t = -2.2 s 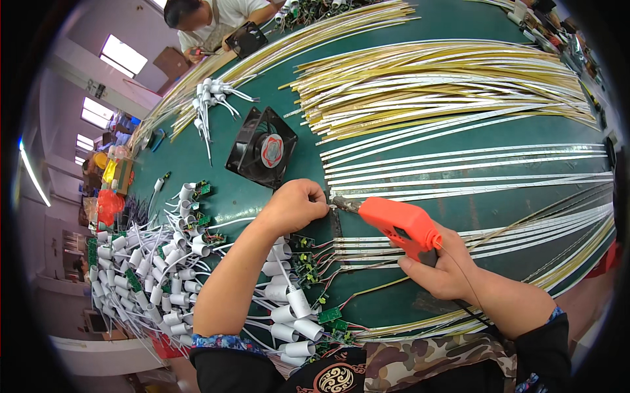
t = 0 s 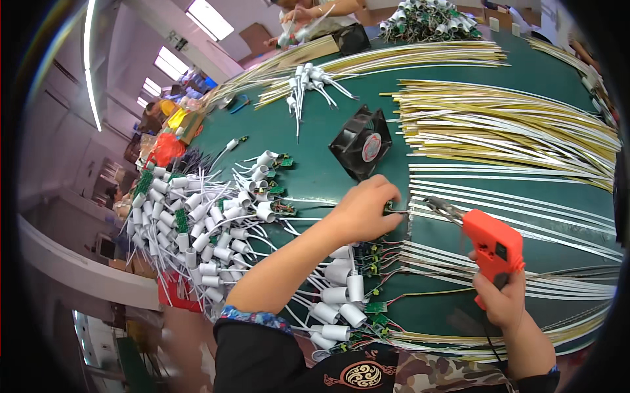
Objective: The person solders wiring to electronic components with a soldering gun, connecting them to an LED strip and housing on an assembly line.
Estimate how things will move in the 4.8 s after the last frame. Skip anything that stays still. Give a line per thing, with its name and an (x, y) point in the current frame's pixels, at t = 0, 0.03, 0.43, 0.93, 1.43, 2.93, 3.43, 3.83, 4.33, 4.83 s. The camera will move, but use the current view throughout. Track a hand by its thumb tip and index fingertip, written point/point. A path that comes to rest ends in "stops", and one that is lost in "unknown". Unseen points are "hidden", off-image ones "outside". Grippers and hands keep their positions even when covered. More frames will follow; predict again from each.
orange soldering gun: (489, 239) (497, 239) (488, 241) (494, 237) (499, 235) (487, 232) (504, 228) (501, 227) (501, 227) (492, 225)
white housing with green board and wires: (388, 207) (350, 228) stops
white housing with green board and wires: (271, 159) (271, 159) (271, 159) (283, 179) (251, 176) hidden (393, 196) hidden hidden hidden
white LED strip: (522, 234) (522, 234) (522, 234) (522, 234) (522, 234) (522, 234) (522, 234) (532, 240) (526, 250) (526, 250)
left hand: (396, 217)/(392, 208) (393, 218)/(390, 207) (280, 171)/(284, 154) (280, 189)/(286, 179) (240, 165)/(242, 150) (443, 284)/(442, 272) (378, 206)/(374, 200) (393, 221)/(385, 217) (396, 209)/(391, 210) (399, 206)/(389, 206)
right hand: (481, 282)/(486, 244) (484, 282)/(490, 243) (477, 284)/(478, 251) (484, 278)/(483, 248) (486, 278)/(488, 241) (479, 281)/(492, 223) (485, 274)/(497, 228) (481, 271)/(493, 230) (482, 272)/(492, 234) (479, 267)/(480, 239)

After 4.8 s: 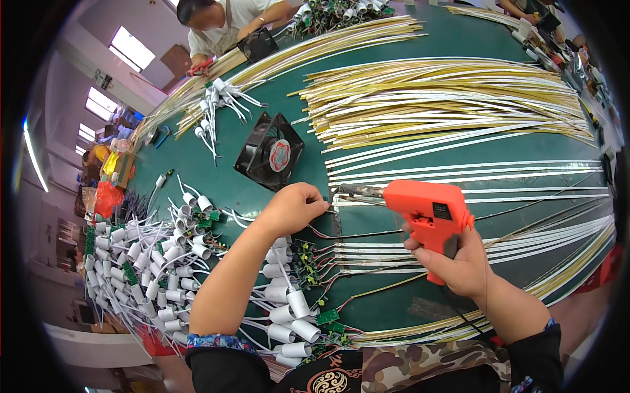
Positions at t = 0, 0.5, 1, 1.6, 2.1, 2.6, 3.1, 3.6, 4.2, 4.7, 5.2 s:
orange soldering gun: (425, 206) (400, 221) (396, 225) (400, 221) (408, 221) (411, 220) (401, 218) (395, 221) (400, 218) (412, 217) (414, 218)
white housing with green board and wires: hidden hidden (288, 216) hidden hidden hidden hidden hidden hidden hidden (310, 205)
left hand: (326, 207)/(316, 209) (326, 208)/(317, 210) (326, 207)/(316, 210) (327, 207)/(316, 209) (325, 206)/(315, 209) (322, 216)/(320, 209) (325, 208)/(315, 208) (325, 208)/(317, 209) (323, 208)/(318, 209) (324, 207)/(317, 208) (313, 218)/(320, 204)
right hand: (421, 254)/(415, 223) (400, 260)/(399, 223) (399, 260)/(397, 226) (402, 259)/(401, 226) (407, 260)/(407, 222) (409, 259)/(410, 220) (402, 257)/(402, 219) (397, 257)/(396, 221) (400, 257)/(399, 218) (411, 257)/(414, 217) (411, 259)/(415, 217)

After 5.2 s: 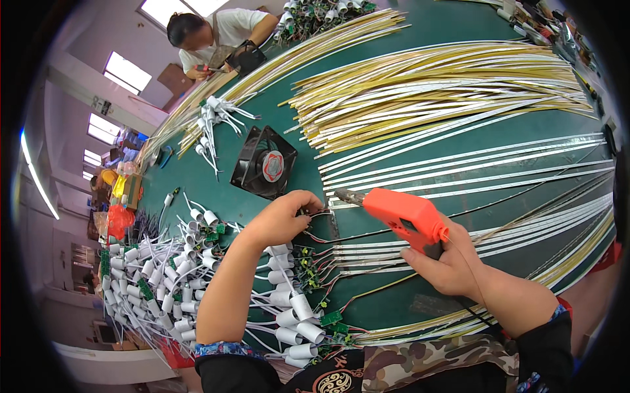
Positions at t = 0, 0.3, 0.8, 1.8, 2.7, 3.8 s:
orange soldering gun: (405, 215) (404, 215) (396, 217) (389, 224) (417, 210) (512, 188)
white housing with green board and wires: (306, 211) (309, 213) hidden hidden hidden (294, 236)
white LED strip: (472, 190) (472, 190) (472, 190) (472, 190) (472, 190) (507, 228)
left hand: (311, 224)/(317, 209) (321, 221)/(323, 214) (324, 213)/(315, 214) (325, 211)/(316, 216) (324, 214)/(317, 212) (362, 275)/(359, 255)
right hand: (405, 257)/(405, 215) (405, 256)/(403, 216) (400, 257)/(399, 218) (396, 258)/(392, 221) (415, 255)/(417, 210) (498, 240)/(507, 194)

